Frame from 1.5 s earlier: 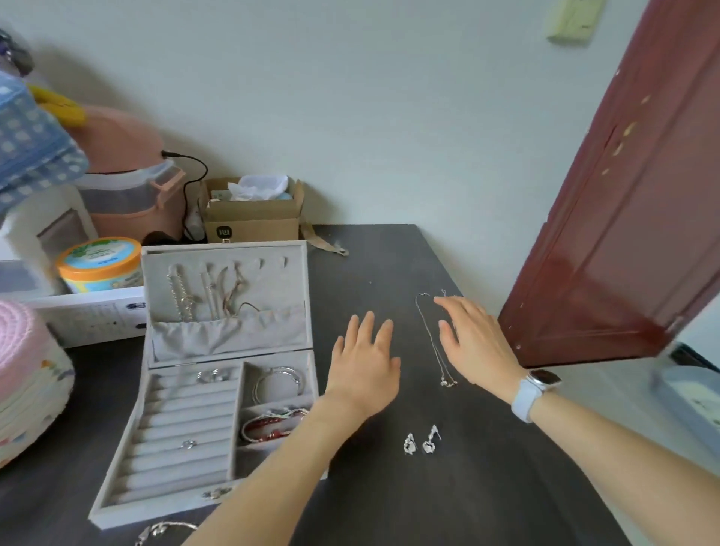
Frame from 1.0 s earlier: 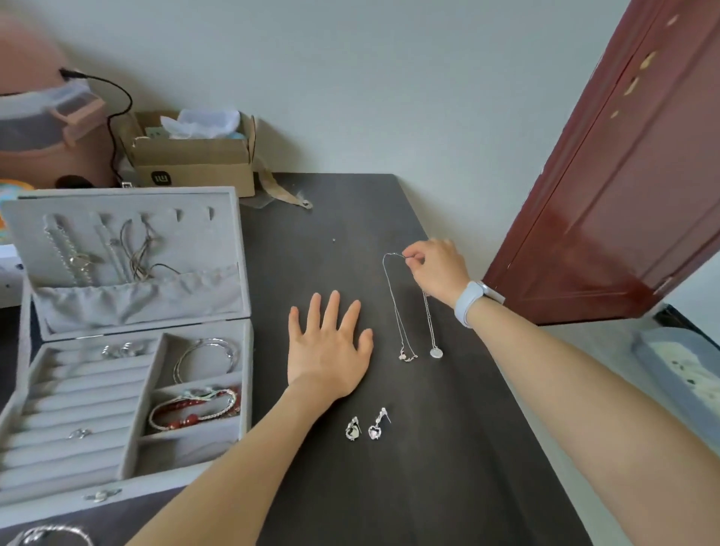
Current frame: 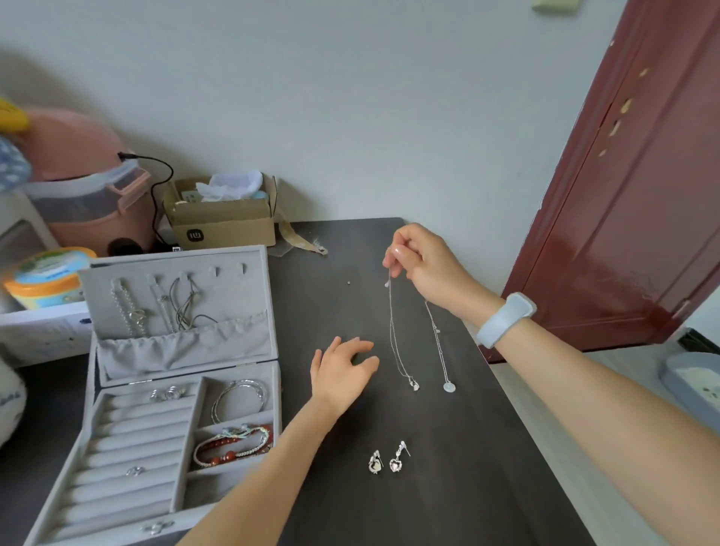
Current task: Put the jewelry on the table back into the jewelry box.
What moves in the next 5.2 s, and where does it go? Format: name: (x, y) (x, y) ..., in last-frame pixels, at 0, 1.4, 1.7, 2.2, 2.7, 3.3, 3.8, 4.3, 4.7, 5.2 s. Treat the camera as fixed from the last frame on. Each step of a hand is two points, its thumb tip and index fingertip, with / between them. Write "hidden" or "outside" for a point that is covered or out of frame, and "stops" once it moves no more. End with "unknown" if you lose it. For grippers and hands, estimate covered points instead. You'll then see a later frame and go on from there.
silver necklace with small charm: (395, 334) (223, 480) (228, 445) (217, 441) (209, 435) (212, 343) (201, 251) (198, 264) (219, 294) (214, 302)
left hand: (375, 355)/(375, 339) (196, 442)/(186, 471) (201, 448)/(191, 472) (193, 451)/(185, 474) (186, 439)/(178, 465) (155, 346)/(150, 361) (190, 293)/(200, 298) (202, 363)/(204, 346) (201, 370)/(202, 351) (200, 368)/(206, 349)
right hand: (398, 247)/(393, 254) (222, 473)/(210, 503) (231, 438)/(224, 452) (218, 434)/(220, 445) (210, 439)/(205, 444) (236, 339)/(247, 364) (195, 173)/(194, 187) (185, 178)/(189, 190) (189, 247)/(196, 252) (192, 250)/(199, 253)

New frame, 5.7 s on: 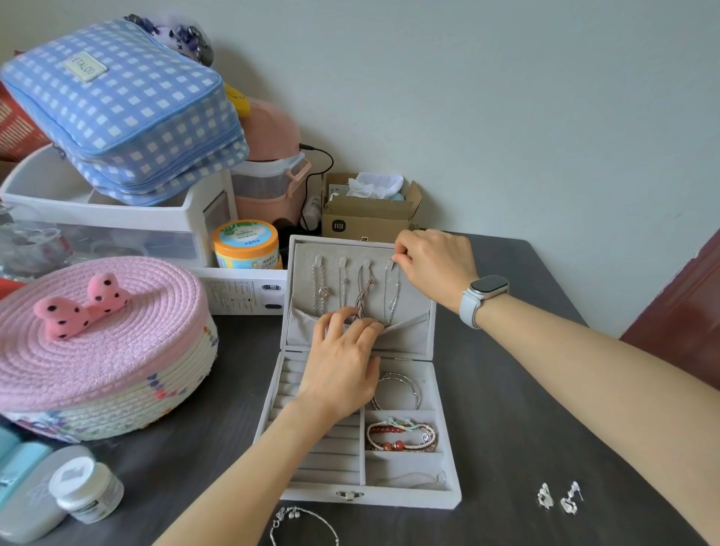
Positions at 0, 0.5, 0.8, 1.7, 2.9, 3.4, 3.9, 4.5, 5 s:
silver necklace with round disc pendant: (638, 394) (638, 394) (638, 394) (668, 397) (573, 336) (527, 311) stops
left hand: (371, 356)/(375, 331) (365, 348)/(373, 318) (394, 350)/(394, 312) (553, 441)/(547, 407) (480, 312)/(491, 332) (453, 293)/(448, 304) (485, 308)/(468, 282) (535, 418)/(517, 380) (548, 495)/(544, 481)
right hand: (395, 245)/(400, 248) (414, 252)/(408, 247) (466, 311)/(456, 284) (611, 423)/(611, 418) (619, 334)/(611, 343) (574, 312)/(568, 320) (581, 308)/(581, 300) (585, 439)/(568, 402) (587, 498)/(575, 490)

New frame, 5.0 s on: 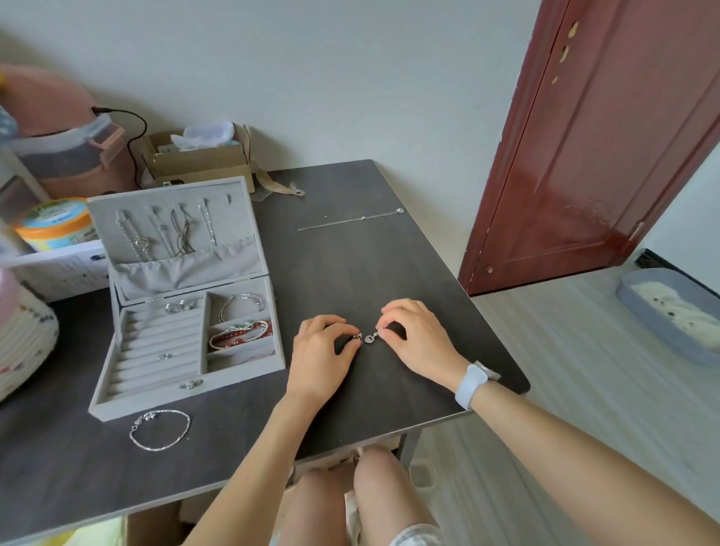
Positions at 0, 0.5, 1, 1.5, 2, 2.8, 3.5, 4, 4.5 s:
silver drop earring: (358, 337) (357, 289) (380, 245) (388, 225) (389, 224) (390, 232) stops
silver drop earring: (371, 337) (415, 279) (416, 226) (412, 222) (414, 221) (410, 222) (393, 225) stops
left hand: (355, 335)/(356, 328) (353, 291)/(370, 285) (375, 235)/(382, 234) (383, 215)/(388, 216) (386, 220)/(392, 219) (379, 226)/(386, 225) (382, 236)/(376, 217) (344, 263)/(341, 245) (86, 419)/(80, 389)
right hand: (382, 327)/(378, 326) (418, 268)/(409, 273) (420, 217)/(411, 221) (417, 214)/(411, 213) (419, 217)/(413, 213) (415, 217)/(408, 216) (406, 222)/(400, 215) (387, 258)/(389, 236) (156, 416)/(151, 408)

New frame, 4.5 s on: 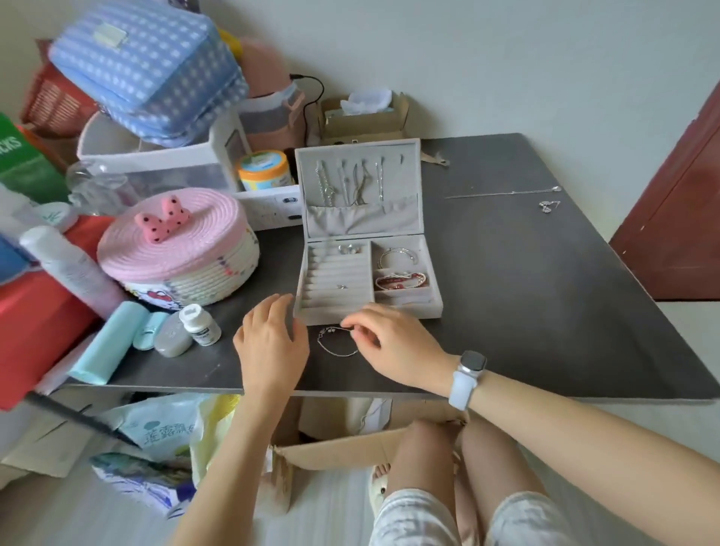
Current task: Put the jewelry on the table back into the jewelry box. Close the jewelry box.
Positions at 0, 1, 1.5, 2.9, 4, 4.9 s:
thin silver bracelet: (339, 341) (570, 246) (566, 220) stops
grey jewelry box with hinged lid: (366, 236) (366, 236) (366, 236) (361, 248) (366, 272) (365, 272)
left hand: (294, 319)/(289, 296) (522, 264)/(507, 237) (530, 254)/(514, 230) (333, 170)/(324, 138) (327, 296)/(325, 282) (333, 318)/(331, 294)
right hand: (352, 327)/(343, 321) (599, 234)/(589, 237) (565, 247)/(566, 232) (413, 156)/(423, 142) (431, 286)/(427, 272) (380, 320)/(378, 295)

